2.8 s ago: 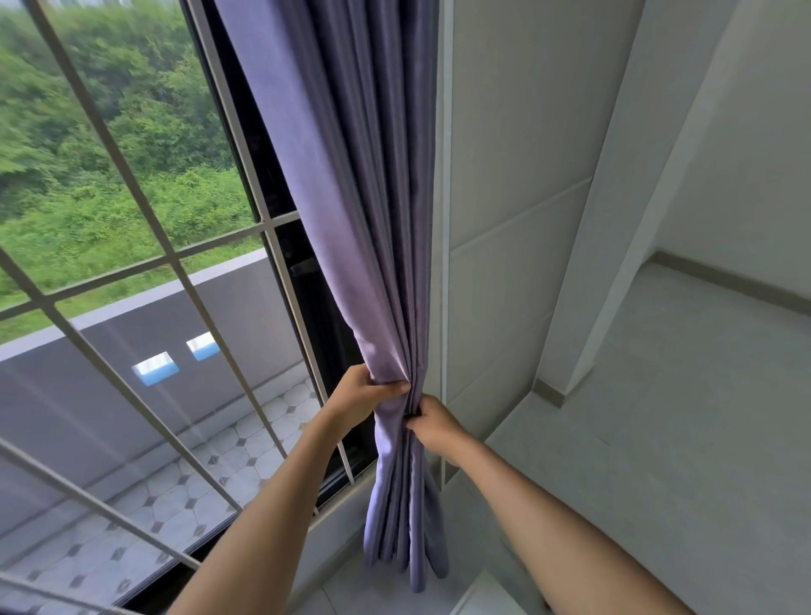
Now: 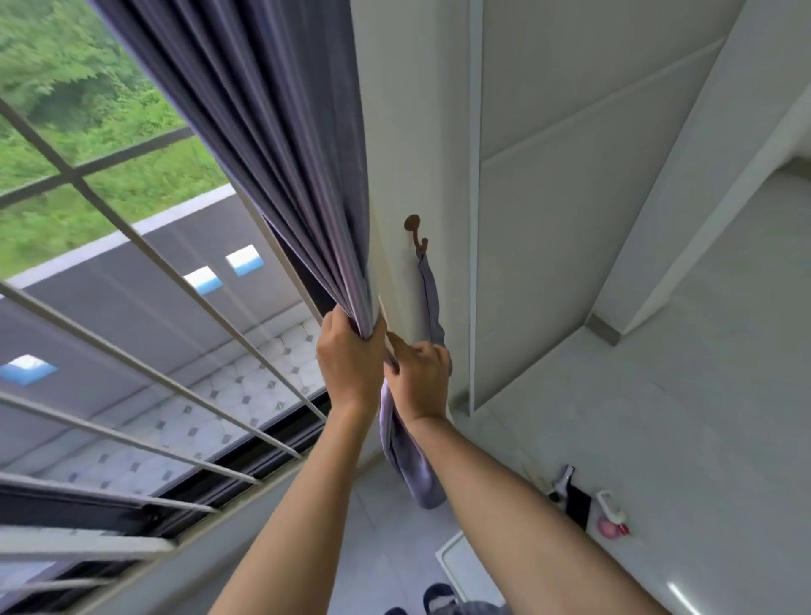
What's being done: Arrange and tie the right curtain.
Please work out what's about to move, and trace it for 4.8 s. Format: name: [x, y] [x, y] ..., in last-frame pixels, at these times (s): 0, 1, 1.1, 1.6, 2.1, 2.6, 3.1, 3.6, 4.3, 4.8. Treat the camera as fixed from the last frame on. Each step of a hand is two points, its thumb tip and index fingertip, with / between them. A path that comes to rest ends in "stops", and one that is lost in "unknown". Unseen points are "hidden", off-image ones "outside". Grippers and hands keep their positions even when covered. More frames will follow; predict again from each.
purple pleated curtain: [317, 203] [313, 211] [312, 213] [315, 221] [302, 208] [307, 210] [321, 156] [325, 136] [318, 146] [314, 151]
purple fabric tieback strap: [432, 311] [432, 311] [432, 311] [432, 311] [441, 293] [427, 280] [384, 340] [283, 345] [346, 347] [366, 330]
left hand: [377, 313]/[364, 329] [373, 300]/[364, 323] [374, 303]/[362, 326] [369, 313]/[361, 333] [375, 310]/[361, 323] [368, 303]/[355, 330] [364, 303]/[354, 310] [357, 309]/[347, 312] [363, 308]/[342, 309] [368, 310]/[346, 305]
right hand: [384, 355]/[384, 336] [376, 355]/[385, 331] [376, 358]/[383, 332] [375, 363]/[383, 342] [429, 310]/[443, 295] [422, 301]/[432, 296] [409, 341]/[416, 346] [357, 374]/[336, 353] [366, 352]/[376, 333] [371, 356]/[387, 342]

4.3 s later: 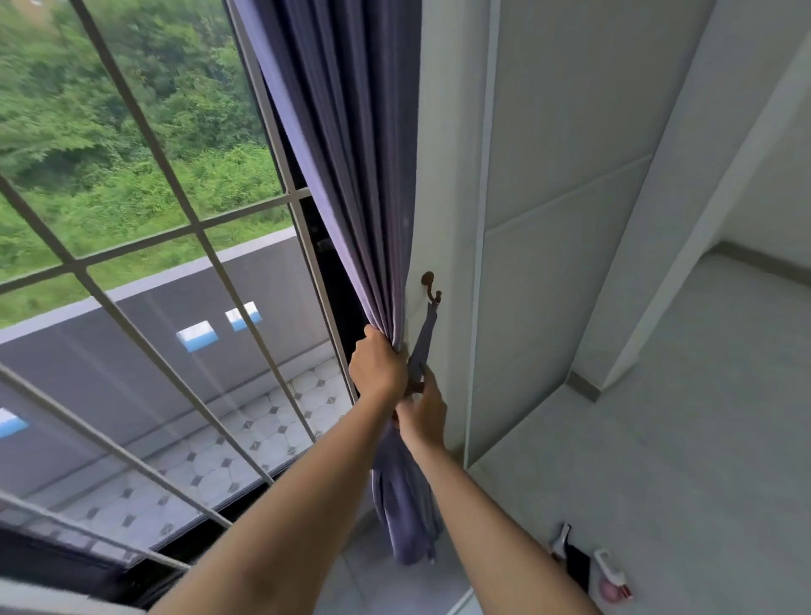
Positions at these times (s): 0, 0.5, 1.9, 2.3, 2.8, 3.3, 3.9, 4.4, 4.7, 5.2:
purple pleated curtain: [371, 216] [367, 219] [365, 233] [371, 237] [397, 237] [425, 226] [439, 222] [416, 230] stops
purple fabric tieback strap: [418, 358] [418, 354] [415, 344] [414, 345] [388, 397] [356, 350] [424, 396] [423, 397] [434, 369] [444, 369]
left hand: [399, 344]/[381, 345] [403, 346]/[383, 342] [405, 339]/[383, 332] [382, 368]/[382, 347] [404, 432]/[409, 397] [400, 377]/[402, 353] [449, 386]/[438, 367] [438, 383]/[432, 367] [435, 382]/[427, 370] [427, 393]/[419, 390]
right hand: [400, 383]/[407, 367] [399, 390]/[411, 378] [397, 381]/[400, 388] [401, 372]/[405, 383] [418, 385]/[425, 390] [421, 381]/[441, 395] [469, 414]/[436, 389] [475, 372]/[439, 337] [445, 371]/[445, 365] [453, 379]/[448, 354]

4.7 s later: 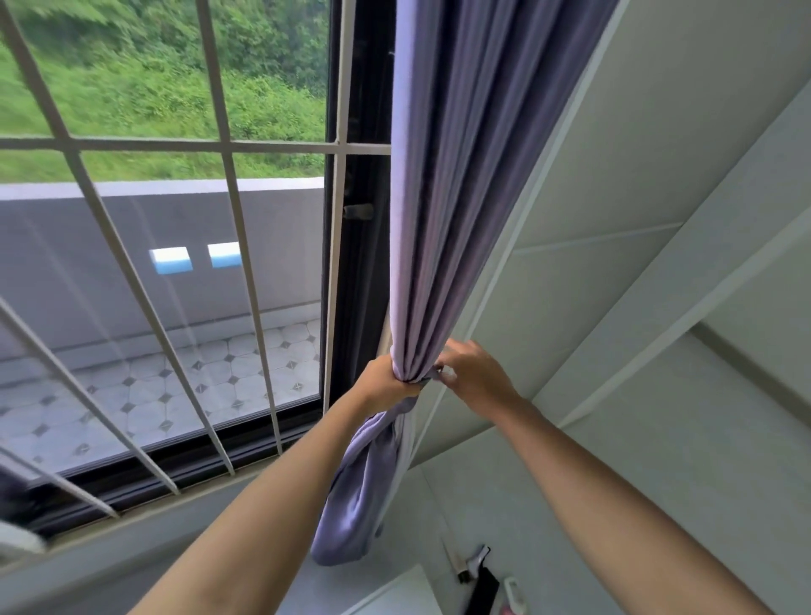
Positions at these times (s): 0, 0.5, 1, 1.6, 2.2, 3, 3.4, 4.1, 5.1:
purple pleated curtain: [450, 226] [448, 225] [464, 226] [493, 228] [489, 229] [482, 228] [483, 229] [455, 229] [450, 230]
purple fabric tieback strap: [428, 375] [441, 379] [455, 398] [446, 411] [433, 425] [417, 426] [415, 421] [393, 419] [400, 397]
left hand: [423, 387]/[417, 373] [412, 397]/[406, 391] [418, 415]/[419, 377] [424, 413]/[418, 392] [420, 418]/[407, 415] [421, 443]/[403, 443] [398, 431]/[396, 432] [383, 421]/[375, 418] [374, 375]/[378, 374]
right hand: [435, 379]/[437, 373] [443, 390]/[445, 363] [464, 401]/[482, 425] [467, 461]/[468, 457] [435, 478]/[429, 479] [393, 482]/[395, 484] [387, 485]/[395, 462] [389, 424]/[393, 401] [404, 417]/[412, 411]

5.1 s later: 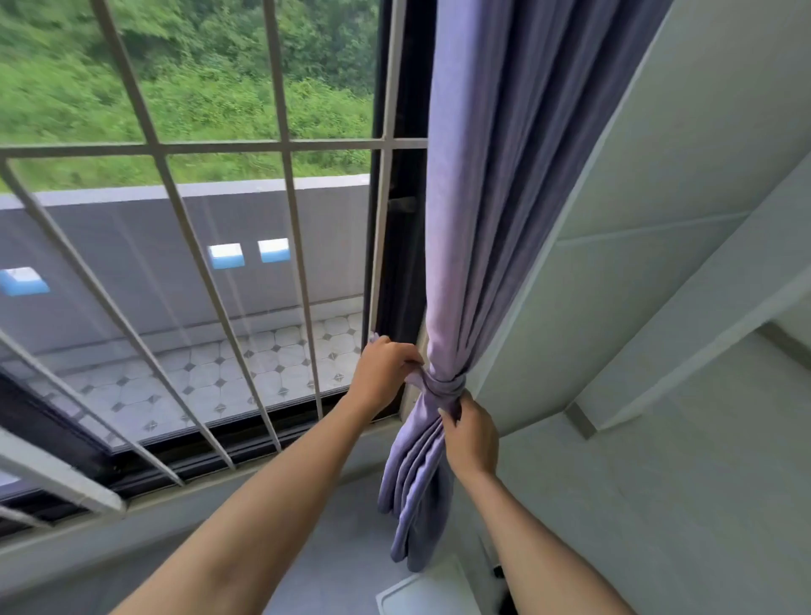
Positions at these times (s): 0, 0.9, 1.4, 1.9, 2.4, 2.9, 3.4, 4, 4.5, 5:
purple pleated curtain: [492, 222] [491, 222] [467, 218] [436, 216] [433, 217] [448, 223] [449, 220] [451, 215] [450, 220] [451, 190]
purple fabric tieback strap: [440, 385] [464, 389] [479, 364] [483, 308] [471, 298] [440, 350] stops
left hand: [415, 363]/[419, 363] [448, 396]/[466, 382] [468, 390]/[470, 372] [467, 345]/[449, 359] [448, 338]/[438, 335] [452, 340]/[442, 330] [457, 339]/[433, 332] [460, 337]/[437, 331] [452, 341]/[428, 337] [458, 282]/[433, 253]
right hand: [443, 405]/[451, 400] [457, 403]/[460, 407] [491, 341]/[480, 343] [479, 300]/[475, 307] [481, 284]/[490, 290] [484, 293]/[489, 286] [486, 295]/[481, 286] [484, 299]/[484, 314] [460, 374]/[457, 370] [525, 174]/[537, 146]

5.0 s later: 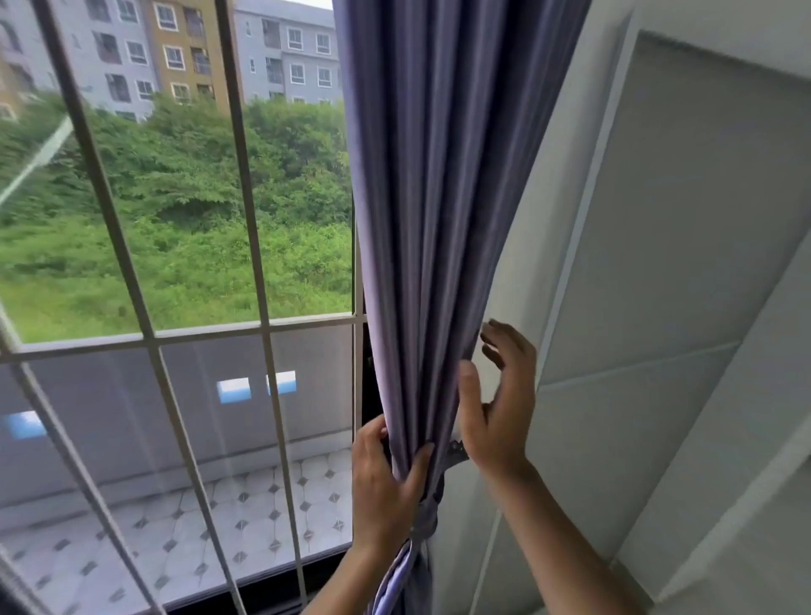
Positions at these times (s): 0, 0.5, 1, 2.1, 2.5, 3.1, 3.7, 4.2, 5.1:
purple pleated curtain: [424, 349] [418, 335] [423, 332] [442, 348] [442, 349] [452, 372] [450, 373] [451, 373] [418, 344]
left hand: [427, 450]/[400, 420] [401, 432]/[401, 418] [403, 447]/[401, 420] [374, 532]/[383, 518] [401, 532]/[398, 523] [395, 547]/[388, 555] [411, 565]/[411, 551] [403, 564]/[399, 569] [388, 456]/[386, 456]
right hand: [469, 358]/[478, 331] [427, 394]/[436, 384] [427, 425]/[432, 413] [432, 567]/[449, 560] [413, 539]/[422, 540] [438, 571]/[440, 576] [420, 579]/[435, 579] [433, 614]/outside [435, 456]/[435, 442]

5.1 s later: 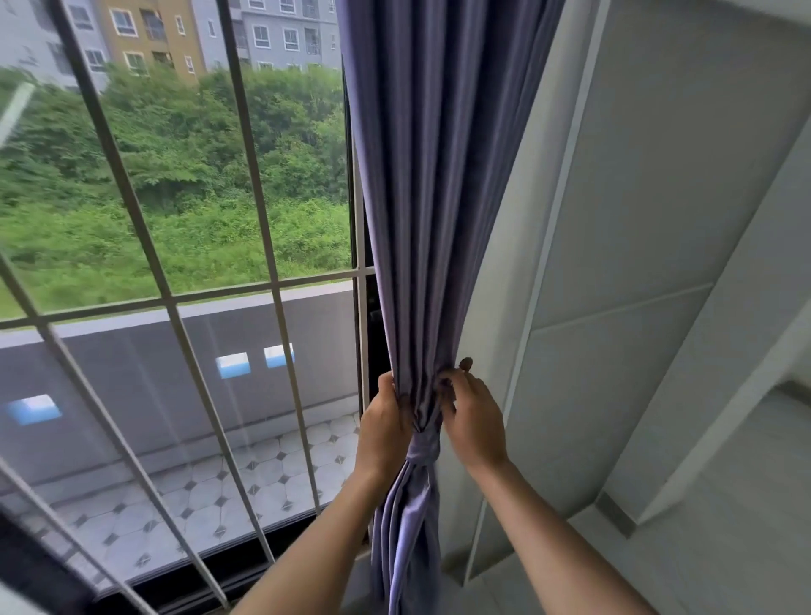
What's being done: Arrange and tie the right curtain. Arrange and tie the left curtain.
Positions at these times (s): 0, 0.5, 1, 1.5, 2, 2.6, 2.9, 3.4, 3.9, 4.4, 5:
purple pleated curtain: [422, 292] [419, 282] [426, 278] [426, 288] [438, 290] [433, 288] [430, 289] [436, 303] [412, 344] hidden hidden
left hand: [401, 394]/[400, 394] [403, 406]/[402, 393] [416, 389]/[408, 399] [406, 405]/[405, 385] [421, 411]/[414, 404] [413, 429]/[414, 425] [426, 428]/[423, 423] [369, 463]/[364, 456] [13, 580]/[7, 556] unknown
right hand: [443, 391]/[442, 380] [433, 398]/[437, 384] [435, 377]/[444, 357] [440, 397]/[445, 404] [453, 408]/[455, 405] [453, 399]/[455, 403] [435, 411]/[440, 412] [391, 457]/[402, 471] [83, 556]/[117, 522] unknown

